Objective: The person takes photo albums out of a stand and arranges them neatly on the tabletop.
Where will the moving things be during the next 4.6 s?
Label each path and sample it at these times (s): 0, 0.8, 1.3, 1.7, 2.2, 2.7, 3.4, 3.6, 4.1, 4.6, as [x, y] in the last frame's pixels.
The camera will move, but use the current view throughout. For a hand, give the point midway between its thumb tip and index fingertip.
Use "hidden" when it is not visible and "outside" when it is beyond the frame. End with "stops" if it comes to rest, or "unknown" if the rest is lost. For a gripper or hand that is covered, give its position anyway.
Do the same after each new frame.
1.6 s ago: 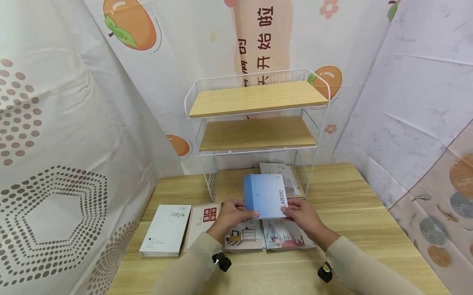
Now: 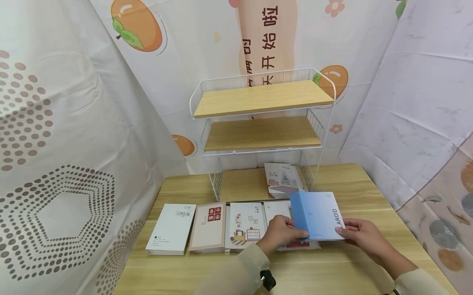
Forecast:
blue gradient Polaroid photo album: [318, 216] [337, 220] [336, 219] [338, 221] [336, 220] stops
left hand: [302, 234] [317, 236] [320, 237] [322, 238] [320, 238] [320, 239] [319, 238] [318, 238] [308, 227] [288, 207]
right hand: [338, 228] [358, 231] [358, 232] [358, 232] [357, 233] [354, 234] [353, 234] [354, 233] [339, 217] [315, 200]

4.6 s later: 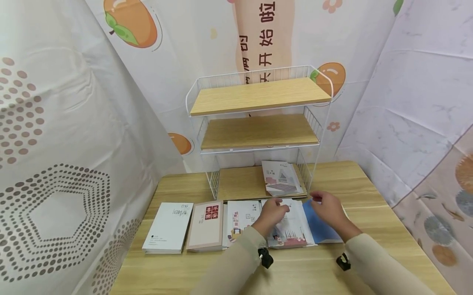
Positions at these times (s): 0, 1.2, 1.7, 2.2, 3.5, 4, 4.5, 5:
white photo album with tent and pink sofa illustration: [282, 178] [281, 177] [281, 178] [280, 178] [282, 183] [287, 192] [298, 200] [305, 207]
left hand: [285, 205] [276, 193] [276, 193] [275, 192] [267, 200] [272, 212] [282, 222] [291, 231]
right hand: [312, 198] [296, 194] [293, 196] [294, 198] [295, 198] [303, 204] [316, 214] [327, 220]

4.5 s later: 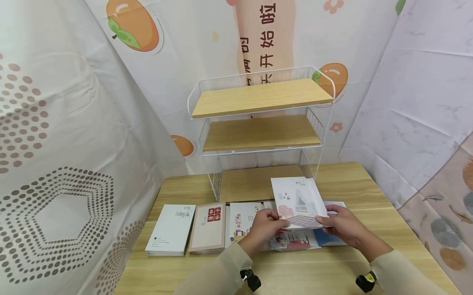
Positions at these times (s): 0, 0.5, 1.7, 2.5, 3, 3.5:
white photo album with tent and pink sofa illustration: [300, 202] [308, 209] [364, 212] [378, 218] [377, 219] hidden
left hand: [284, 224] [293, 233] [295, 253] [278, 264] [251, 289] outside
right hand: [318, 216] [330, 222] [387, 230] [406, 232] [406, 234] unknown

